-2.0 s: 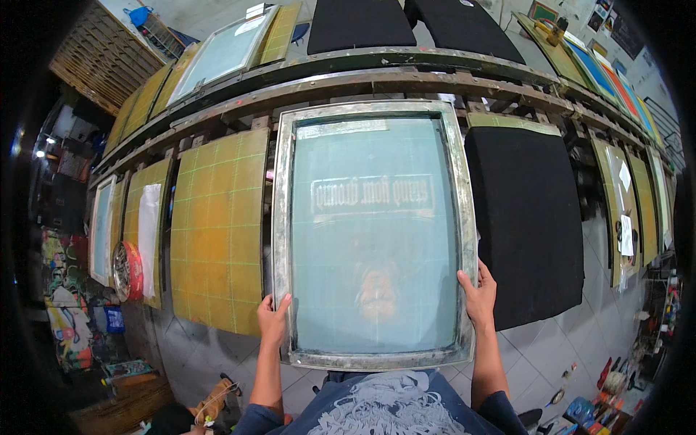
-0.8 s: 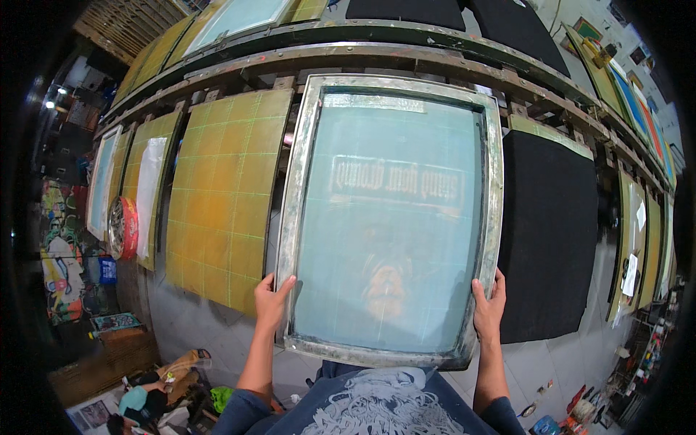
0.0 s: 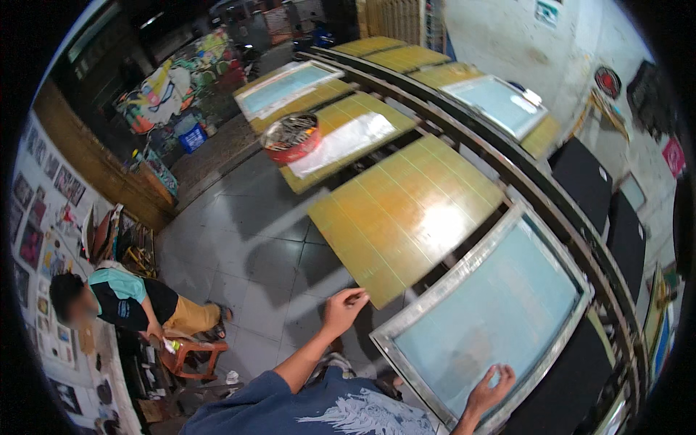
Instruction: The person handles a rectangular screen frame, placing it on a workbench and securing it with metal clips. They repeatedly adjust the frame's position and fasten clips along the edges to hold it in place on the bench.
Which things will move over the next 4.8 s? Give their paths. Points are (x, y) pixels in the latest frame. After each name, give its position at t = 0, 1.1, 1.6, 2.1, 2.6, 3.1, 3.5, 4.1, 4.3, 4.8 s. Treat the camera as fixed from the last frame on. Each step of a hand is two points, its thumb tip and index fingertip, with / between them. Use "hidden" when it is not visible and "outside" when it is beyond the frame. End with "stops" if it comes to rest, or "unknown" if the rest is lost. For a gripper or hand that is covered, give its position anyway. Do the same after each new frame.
metal screen frame with blue mesh and gothic lettering: (492, 318) (507, 315) stops
long thin metal bolt: hidden hidden hidden hidden hidden hidden hidden (312, 148) (315, 155) (309, 164)
left hand: (365, 298)/(362, 291) (255, 186)/(257, 186) (263, 137)/(264, 136) (278, 120)/(280, 119) (316, 130)/(319, 127) (283, 119)/(286, 120) (279, 132)/(284, 132) (291, 121)/(296, 118) (290, 115)/(294, 114) (284, 121)/(286, 118)
right hand: (495, 370)/(499, 369) (300, 173)/(305, 172) (314, 133)/(318, 131) (312, 130)/(315, 132) (312, 133)/(318, 136) (309, 134)/(313, 129) (314, 119)/(318, 121) (311, 144)/(314, 149) (316, 150)/(323, 156) (310, 159)/(321, 165)

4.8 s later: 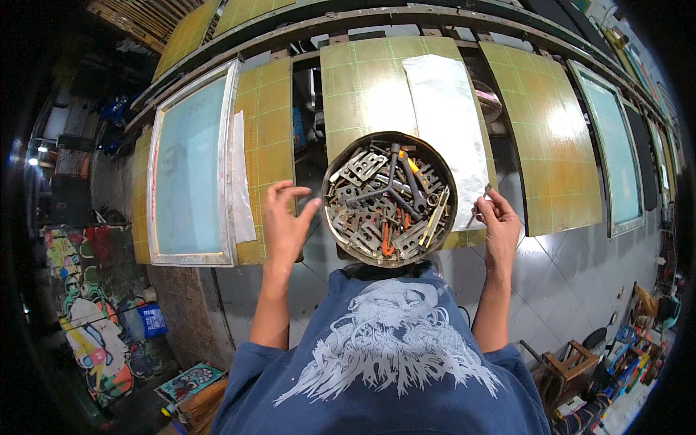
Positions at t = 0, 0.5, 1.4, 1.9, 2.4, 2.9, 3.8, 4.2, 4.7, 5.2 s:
metal screen frame with blue mesh and gothic lettering: (611, 147) (611, 147) (611, 147) (611, 147) (611, 147) (611, 147) (612, 153) (596, 153) (611, 145) (632, 156)
long thin metal bolt: (480, 204) (469, 193) (450, 188) (507, 241) (585, 289) (603, 278) (643, 182) hidden hidden hidden
long thin metal bolt: hidden hidden (324, 191) (496, 220) (589, 265) (589, 232) (614, 175) (587, 174) (637, 199) (662, 298)
left hand: (315, 203)/(306, 194) (341, 188)/(335, 180) (335, 206)/(332, 209) (491, 220)/(487, 219) (590, 274)/(585, 268) (594, 230)/(591, 223) (618, 172)/(613, 175) (591, 165)/(583, 179) (634, 185)/(635, 205) (663, 277)/(658, 298)
right hand: (482, 198)/(486, 188) (470, 190)/(480, 173) (451, 196)/(440, 182) (509, 234)/(499, 244) (588, 282)/(581, 287) (608, 272)/(607, 263) (643, 180)/(641, 175) (631, 165)/(628, 167) (638, 157)/(633, 158) (643, 149)/(638, 150)

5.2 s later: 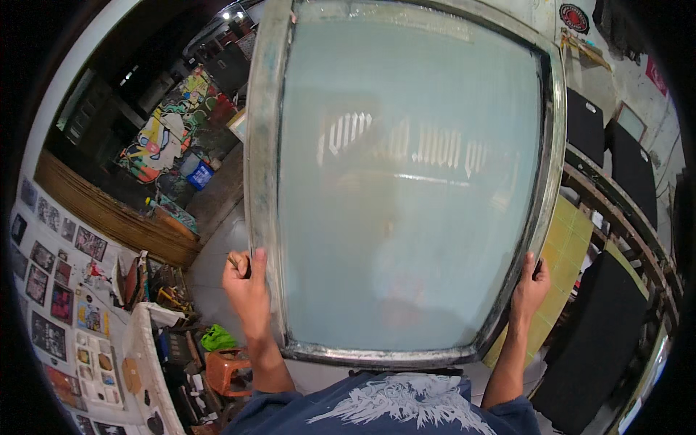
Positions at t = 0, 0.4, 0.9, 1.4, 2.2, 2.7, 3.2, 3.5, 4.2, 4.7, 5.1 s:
metal screen frame with blue mesh and gothic lettering: (402, 179) (474, 80) (541, 93) (506, 234) (496, 265) (499, 253) (490, 236) (485, 223) (498, 232) (495, 239) (493, 241)
long thin metal bolt: (237, 263) (268, 132) hidden hidden (406, 178) (404, 180) (409, 185) (412, 187) (417, 192) (418, 203) (413, 201)
left hand: (260, 246)/(243, 272) (285, 112)/(279, 138) (286, 63)/(325, 31) (368, 137)/(410, 147) (416, 179)/(431, 187) (410, 184)/(425, 190) (400, 176)/(414, 187) (395, 167)/(398, 178) (432, 187)/(423, 195) (429, 199)/(424, 202) (423, 195)/(417, 198)
right hand: (531, 252)/(524, 255) (605, 205)/(607, 192) (639, 238)/(635, 234) (605, 272)/(613, 265) (615, 273)/(617, 271) (611, 272)/(613, 268) (592, 250)/(597, 247) (577, 238)/(581, 235) (572, 252)/(577, 253) (568, 264)/(571, 267) (568, 277)/(574, 278)

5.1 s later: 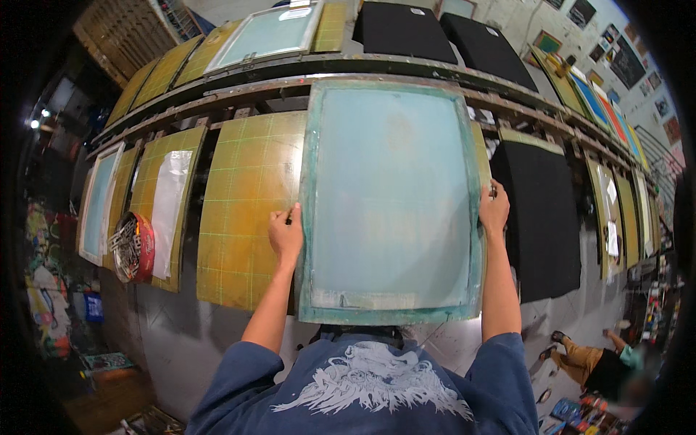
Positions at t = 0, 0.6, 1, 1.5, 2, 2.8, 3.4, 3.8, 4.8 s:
long thin metal bolt: hidden (479, 340) (455, 334) (455, 322) (458, 319) (465, 324) stops
long thin metal bolt: (289, 217) (386, 289) (441, 326) (442, 317) (443, 316) hidden hidden hidden hidden
left hand: (297, 206)/(291, 210) (431, 338)/(432, 340) (456, 329)/(451, 329) (461, 320)/(454, 318) (461, 319)/(458, 320) (476, 320)/(465, 323) stops
right hand: (487, 189)/(492, 184) (484, 338)/(488, 334) (456, 341)/(455, 339) (454, 337)/(452, 335) (460, 336)/(458, 336) (467, 330)/(461, 332) stops

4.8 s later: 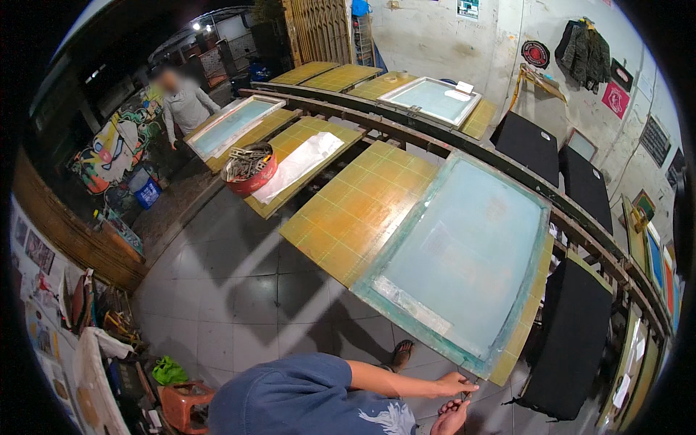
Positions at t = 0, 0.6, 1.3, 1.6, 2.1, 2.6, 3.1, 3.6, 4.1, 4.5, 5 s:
long thin metal bolt: hidden hidden (459, 381) (457, 375) (458, 377) (459, 378) (456, 380) (453, 383) (449, 385) (450, 385) (407, 364)
left hand: (475, 390)/(467, 393) (475, 391)/(464, 393) (472, 389)/(464, 392) (472, 386)/(463, 388) (473, 387)/(465, 386) (475, 386)/(470, 386) (474, 390)/(480, 384) (474, 390)/(474, 391) (471, 384)/(468, 390) (472, 386)/(466, 392) (412, 370)/(414, 363)
right hand: (462, 399)/(455, 397) (461, 399)/(454, 399) (456, 395)/(446, 397) (459, 394)/(454, 398) (461, 395)/(456, 397) (463, 396)/(453, 396) (468, 395)/(459, 395) (474, 393)/(462, 390) (466, 394)/(453, 394) (464, 395)/(455, 395) (404, 384)/(404, 391)

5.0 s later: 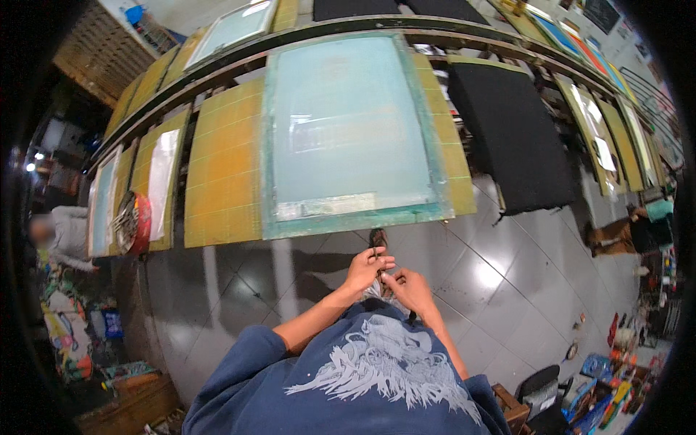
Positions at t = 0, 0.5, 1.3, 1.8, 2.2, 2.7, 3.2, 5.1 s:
long thin metal bolt: (376, 257) (309, 273) (293, 255) (295, 252) (297, 254) (304, 259) (306, 255) (294, 252)
left hand: (384, 259)/(383, 250) (310, 265)/(313, 256) (290, 256)/(303, 258) (291, 253)/(306, 253) (293, 250)/(303, 255) (302, 240)/(312, 243) (303, 236)/(317, 238) (297, 253)/(304, 259)
right hand: (387, 277)/(395, 281) (319, 281)/(314, 292) (290, 269)/(291, 275) (296, 264)/(295, 271) (295, 265)/(297, 269) (306, 265)/(299, 271) (310, 259)/(297, 266) (294, 262)/(289, 267)

